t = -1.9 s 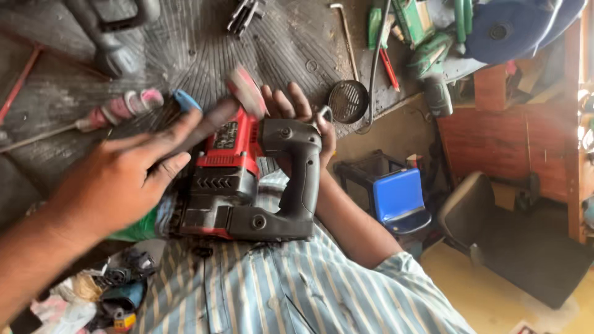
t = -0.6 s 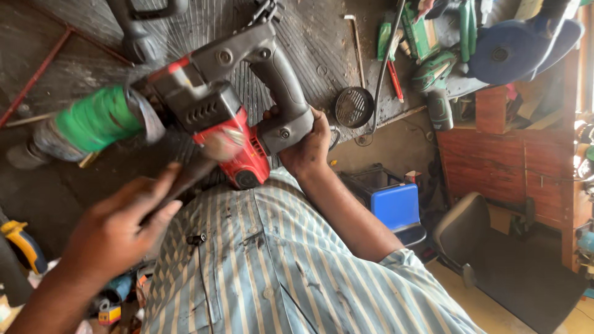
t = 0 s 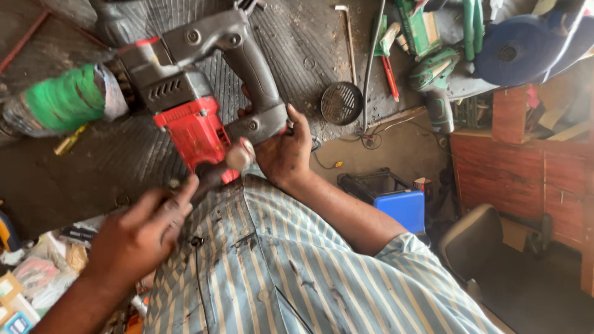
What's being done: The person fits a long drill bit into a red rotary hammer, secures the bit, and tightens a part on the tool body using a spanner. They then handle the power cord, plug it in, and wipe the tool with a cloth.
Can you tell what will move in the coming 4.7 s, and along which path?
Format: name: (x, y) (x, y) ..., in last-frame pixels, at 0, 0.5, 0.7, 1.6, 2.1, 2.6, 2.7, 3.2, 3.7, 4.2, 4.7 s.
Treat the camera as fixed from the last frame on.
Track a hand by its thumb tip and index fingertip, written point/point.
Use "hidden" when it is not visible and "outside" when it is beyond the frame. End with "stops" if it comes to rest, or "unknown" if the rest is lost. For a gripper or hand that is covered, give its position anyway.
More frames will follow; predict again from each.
red and black rotary hammer: (172, 91) (155, 83) (143, 75) (172, 95) (205, 123) (218, 124) (219, 119) (253, 142) (238, 133) (189, 114) hidden
red-headed hammer with wooden handle: (202, 181) (164, 172) (149, 156) (89, 183) (124, 190) (124, 188) (124, 188) (124, 188) (124, 188) (124, 188) hidden
black power cord with yellow plug: (318, 131) (318, 131) (318, 131) (318, 131) (318, 131) (318, 131) (318, 131) hidden hidden hidden (303, 182)
left hand: (185, 215)/(193, 182) (159, 207)/(153, 180) (129, 200)/(122, 164) (64, 203)/(66, 183) (123, 202)/(108, 185) (115, 162)/(78, 108) (116, 151)/(87, 104) (137, 166)/(127, 119) (129, 152)/(115, 118) (105, 172)/(100, 166) (258, 183)/(256, 170)
right hand: (291, 105)/(253, 93) (277, 99)/(239, 90) (266, 94)/(232, 89) (246, 148)/(249, 111) (270, 175)/(271, 166) (316, 179)/(315, 171) (322, 133)/(334, 117) (294, 124)/(330, 108) (280, 116)/(309, 102) (251, 113)/(273, 92) (268, 194)/(262, 164)

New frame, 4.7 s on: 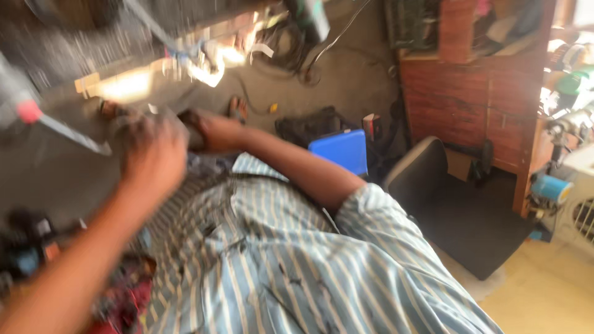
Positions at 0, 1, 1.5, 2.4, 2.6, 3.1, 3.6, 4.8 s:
black power cord with yellow plug: (190, 135) (238, 135) (261, 151) (294, 143) (297, 107) (390, 36) outside outside
left hand: (168, 139)/(165, 123) (147, 191)/(153, 180) (226, 158)/(224, 148) (263, 110)/(277, 110) (275, 72)/(281, 83) (288, 23)/(297, 22) outside outside
right hand: (188, 151)/(174, 115) (304, 124)/(300, 114) (279, 151)/(276, 140) (261, 144)/(326, 103) (307, 99)/(282, 61) (395, 17)/(381, 25) outside outside

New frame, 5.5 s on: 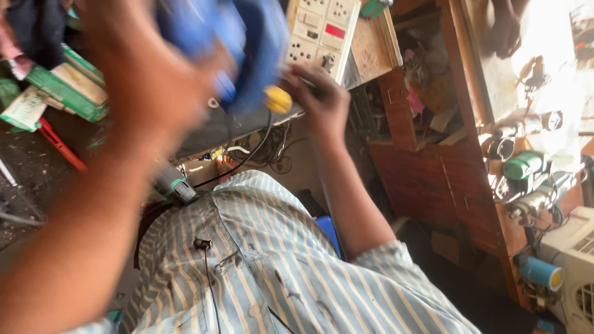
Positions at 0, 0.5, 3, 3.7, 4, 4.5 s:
black power cord with yellow plug: (278, 99) (245, 92) (290, 100) (299, 104) stops
blue electric blower: (227, 42) hidden hidden hidden hidden outside
right hand: (291, 79)/(293, 67) (260, 104)/(250, 85) (301, 104)/(300, 96) (311, 104)/(308, 98) (335, 94)/(340, 94) (234, 178)/(218, 147)

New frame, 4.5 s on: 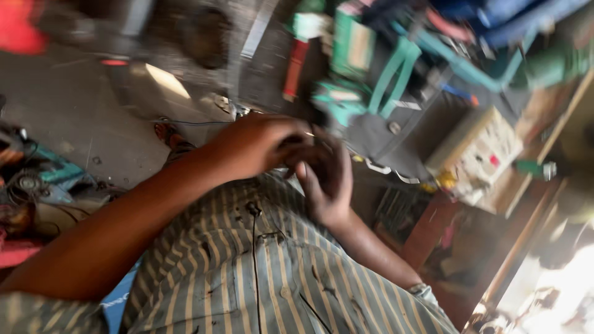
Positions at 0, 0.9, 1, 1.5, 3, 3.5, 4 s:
red and black rotary hammer: (28, 23) (204, 2) (201, 5) (203, 29) (263, 63) (266, 64) (289, 56)
left hand: (299, 155)/(299, 145) (137, 106)/(133, 97) (138, 100)/(135, 89) (158, 94)/(160, 77) unknown
right hand: (303, 169)/(313, 138) (280, 41)/(318, 35) (276, 42)/(318, 35) (280, 69)/(326, 55) (330, 97)/(375, 98) (335, 84)/(367, 76) (360, 71)/(386, 51)

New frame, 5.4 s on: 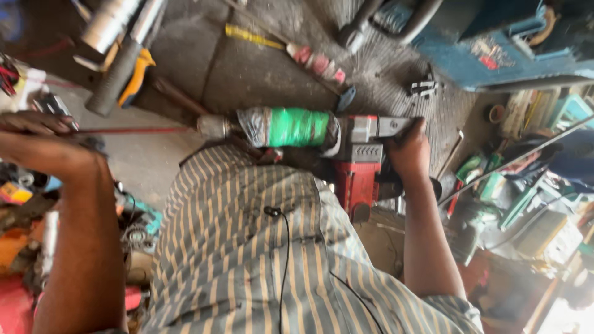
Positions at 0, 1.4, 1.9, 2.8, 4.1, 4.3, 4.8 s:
red and black rotary hammer: (357, 148) (342, 147) (321, 147) (309, 122) (268, 91) (262, 86) (265, 91)
red-headed hammer with wooden handle: (200, 111) (200, 111) (165, 128) hidden hidden hidden hidden
black power cord with yellow plug: (521, 261) (521, 261) (521, 261) (521, 261) (502, 243) (500, 241) (491, 279)
long red chisel bit: (125, 130) outside stops
left hand: outside/(27, 121) (110, 70)/(96, 40) (125, 115)/(143, 104) (169, 62)/(174, 54) unknown
right hand: (384, 138)/(414, 123) (373, 141)/(408, 124) (361, 142)/(390, 128) (375, 134)/(393, 126) (480, 230)/(506, 248) (484, 227)/(510, 251) (496, 273)/(504, 280)

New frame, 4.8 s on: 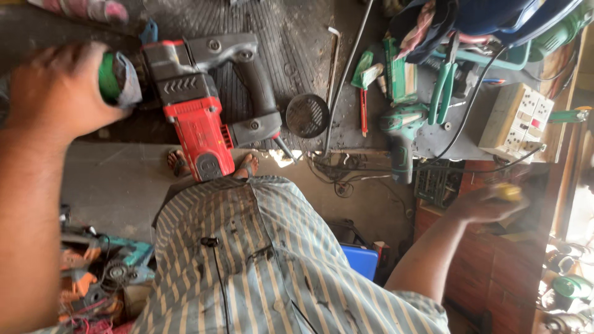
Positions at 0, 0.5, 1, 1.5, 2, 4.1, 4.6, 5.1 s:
red and black rotary hammer: (181, 85) (189, 107) (222, 160) (258, 145) (263, 110) hidden (158, 118) (174, 95)
left hand: (118, 103)/(95, 61) (133, 105)/(108, 69) (181, 143)/(173, 109) (204, 165)/(205, 102) (224, 152)/(225, 72) unknown
right hand: (508, 186)/(521, 189) (373, 181)/(399, 177) (304, 188)/(331, 166) (336, 158)/(357, 156) (336, 133)/(368, 118) (421, 67)/(412, 54) (454, 45)/(455, 28) (510, 112)/(542, 107)

